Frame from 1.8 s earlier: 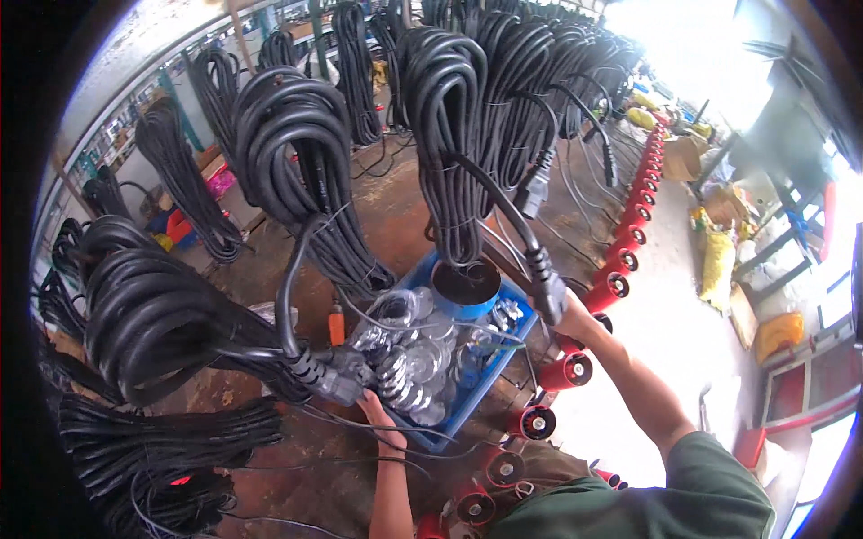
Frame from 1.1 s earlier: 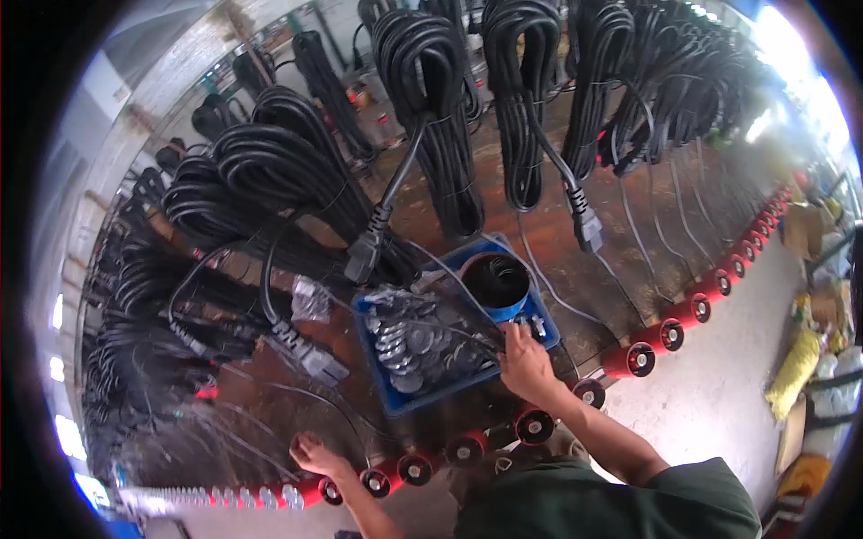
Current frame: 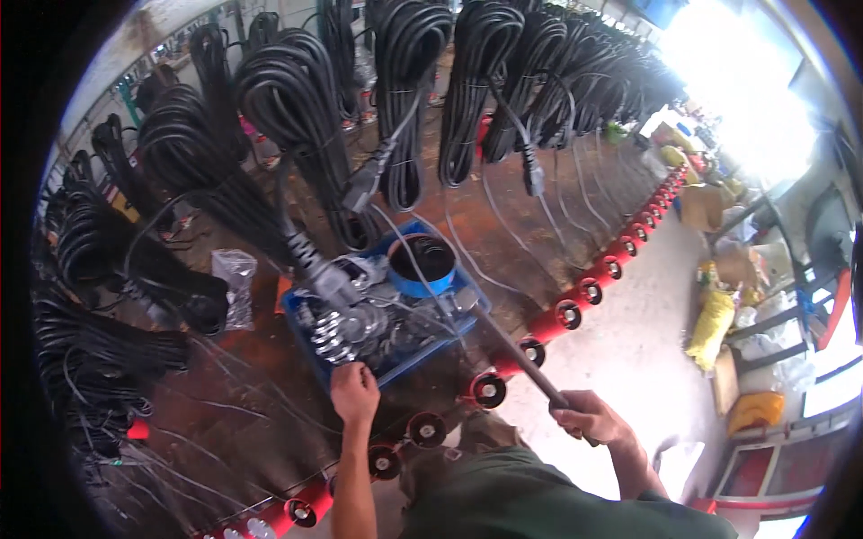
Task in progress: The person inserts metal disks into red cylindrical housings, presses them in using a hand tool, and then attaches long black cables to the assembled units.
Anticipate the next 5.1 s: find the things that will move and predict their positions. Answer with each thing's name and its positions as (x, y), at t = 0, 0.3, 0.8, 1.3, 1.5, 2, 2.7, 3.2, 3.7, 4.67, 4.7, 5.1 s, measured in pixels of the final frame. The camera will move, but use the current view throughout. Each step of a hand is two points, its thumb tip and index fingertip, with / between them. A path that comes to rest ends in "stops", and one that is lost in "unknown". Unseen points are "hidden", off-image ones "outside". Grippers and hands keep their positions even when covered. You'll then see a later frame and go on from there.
hammer with dark handle: (519, 356) (556, 308) (532, 330) (530, 315) (531, 325) (490, 349) stops
round silver metal disk: hidden hidden (350, 369) (349, 364) (355, 366) (354, 378) (394, 373) (395, 368) (412, 377) (401, 386) (403, 389) (392, 482)
thin black ring: hidden hidden hidden hidden hidden hidden (434, 238) (447, 259) (408, 359) hidden hidden hidden
left hand: (367, 368)/(364, 367) (364, 365)/(359, 361) (356, 380)/(338, 372) (358, 372)/(330, 360) (360, 370)/(332, 360) (368, 382)/(338, 376) (405, 386)/(378, 360) (401, 375)/(383, 342) (422, 402)/(397, 349) (418, 405)/(366, 371) (417, 408)/(369, 375) (398, 500)/(364, 478)
right hand: (554, 409)/(555, 415) (578, 352)/(587, 353) (556, 370)/(558, 366) (539, 338)/(538, 320) (543, 365)/(536, 337) (503, 336)/(500, 321) (441, 241)/(441, 237) (449, 263)/(446, 256) (413, 354)/(405, 344) (430, 271)/(427, 261) (430, 258)/(427, 247) (416, 261)/(412, 259)

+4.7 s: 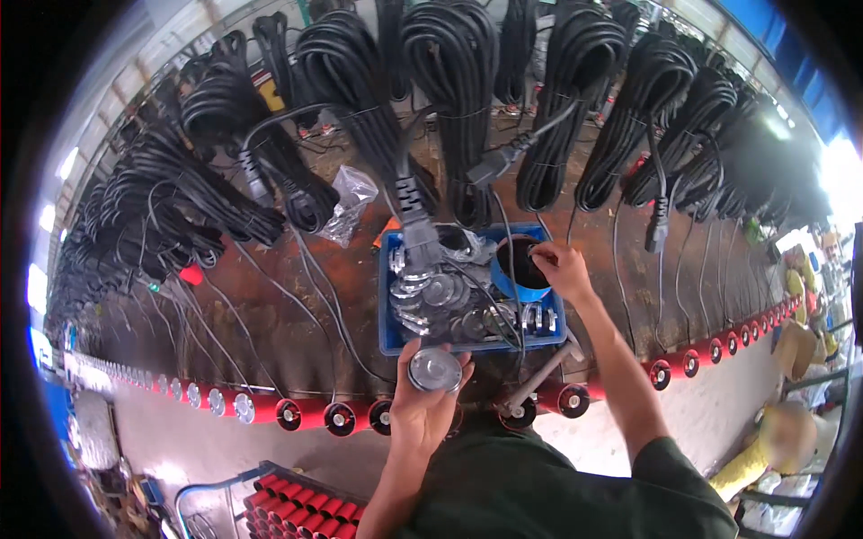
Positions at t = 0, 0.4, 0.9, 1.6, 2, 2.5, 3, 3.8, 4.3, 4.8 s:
round silver metal disk: (434, 371) (376, 443) (311, 457) (265, 464) (268, 458) (266, 450) (266, 448) (294, 420) stops
thin black ring: (533, 252) hidden hidden (292, 419) (293, 417) (292, 418) (275, 418) hidden hidden hidden
left hand: (437, 393)/(413, 343) (370, 459)/(356, 425) (302, 463)/(300, 440) (257, 464)/(255, 450) (260, 459)/(258, 443) (258, 450)/(257, 434) (254, 448)/(259, 432) (306, 437)/(267, 407) stops
right hand: (525, 268)/(526, 257) (511, 265)/(509, 261) (560, 252)/(562, 251) (303, 424)/(290, 410) (302, 424)/(291, 411) (303, 424)/(291, 411) (292, 445)/(273, 422) (306, 415)/(313, 407) (303, 412)/(310, 404) (319, 409)/(316, 401)

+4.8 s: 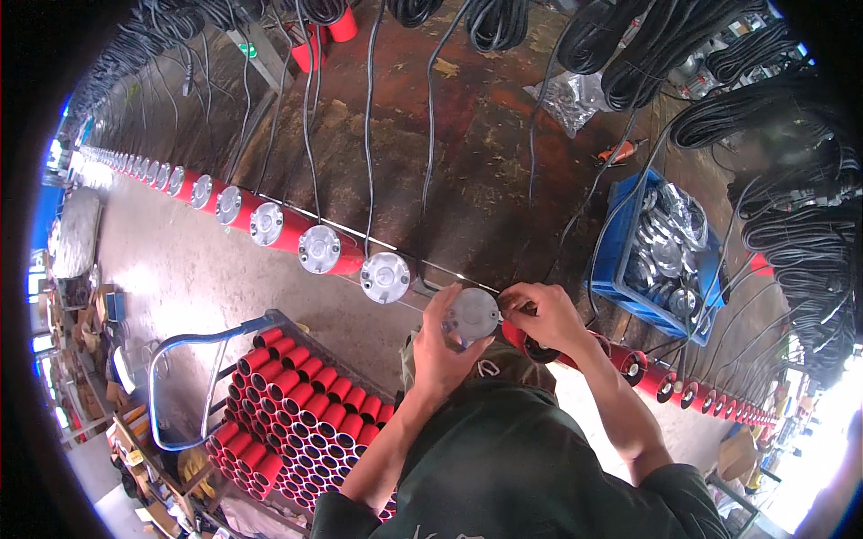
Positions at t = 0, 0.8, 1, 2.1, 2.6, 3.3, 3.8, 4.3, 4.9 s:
hammer with dark handle: hidden hidden hidden hidden hidden (695, 363) (728, 410) (540, 377) (513, 347)
left hand: (488, 339)/(450, 286) (486, 337)/(451, 289) (482, 337)/(454, 289) (480, 337)/(472, 308) (476, 338)/(466, 313) (479, 324)/(452, 281) (485, 324)/(446, 283) (491, 320)/(456, 283) (495, 317)/(462, 280)
right hand: (509, 311)/(505, 297) (503, 319)/(500, 302) (503, 319)/(500, 303) (501, 318)/(498, 302) (583, 306)/(585, 295) (699, 353)/(695, 356) (702, 397)/(715, 398) (541, 388)/(553, 375) (529, 359)/(541, 348)

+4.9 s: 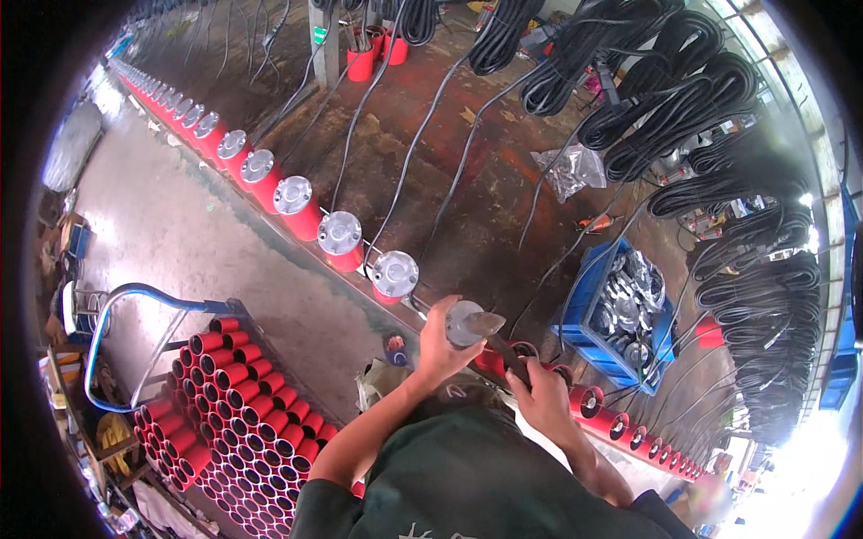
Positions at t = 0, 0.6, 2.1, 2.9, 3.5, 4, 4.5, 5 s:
hammer with dark handle: (506, 350) (498, 344) (502, 366) (631, 331) (631, 331) (631, 331) hidden hidden
round silver metal disk: (465, 323) (461, 323) (472, 330) (428, 312) (467, 325) stops
green-handled pliers: hidden hidden hidden (635, 353) (619, 372) (530, 337) (528, 331) (525, 349)
left hand: (476, 338)/(456, 297) (482, 342)/(454, 296) (484, 344)/(461, 302) (449, 318)/(428, 293) (597, 397)/(587, 389) (475, 371)/(443, 341) (492, 347)/(475, 300) (496, 349)/(479, 306)
right hand: (506, 375)/(517, 368) (504, 376)/(515, 373) (500, 380)/(516, 367) (628, 351)/(630, 348) (616, 374)/(619, 354) (551, 358)/(535, 318) (559, 340)/(537, 318) (543, 384)/(540, 381)

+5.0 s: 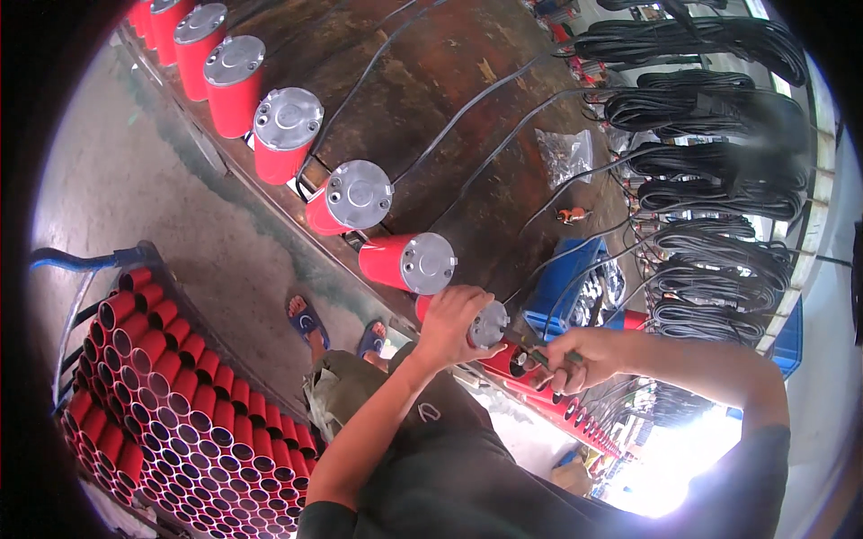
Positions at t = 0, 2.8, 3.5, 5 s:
round silver metal disk: (487, 323) (488, 324) (488, 324) (554, 353)
left hand: (497, 345)/(492, 301) (499, 340)/(495, 292) (498, 343)/(496, 293) outside/(718, 537)
right hand: (555, 389)/(546, 383) (547, 383)/(539, 369) (532, 380)/(532, 372) (583, 341)/(602, 333)

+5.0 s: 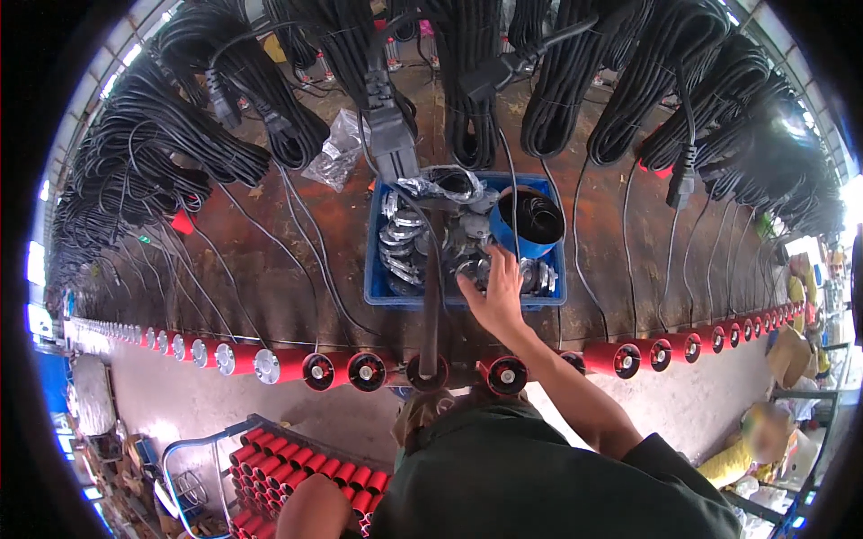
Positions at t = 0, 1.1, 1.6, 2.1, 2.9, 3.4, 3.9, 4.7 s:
round silver metal disk: hidden hidden hidden (405, 232) (391, 263) (415, 306) (395, 291) (442, 326)
thin black ring: hidden (552, 210) (547, 216) (556, 220) (570, 279) (557, 276) (517, 293) (451, 304)
right hand: (464, 280)/(490, 246) (553, 210)/(557, 196) (555, 224)/(554, 210) (553, 224)/(555, 216) (566, 275)/(567, 271) (550, 276)/(551, 268) (511, 298)/(511, 288) (452, 305)/(451, 292)

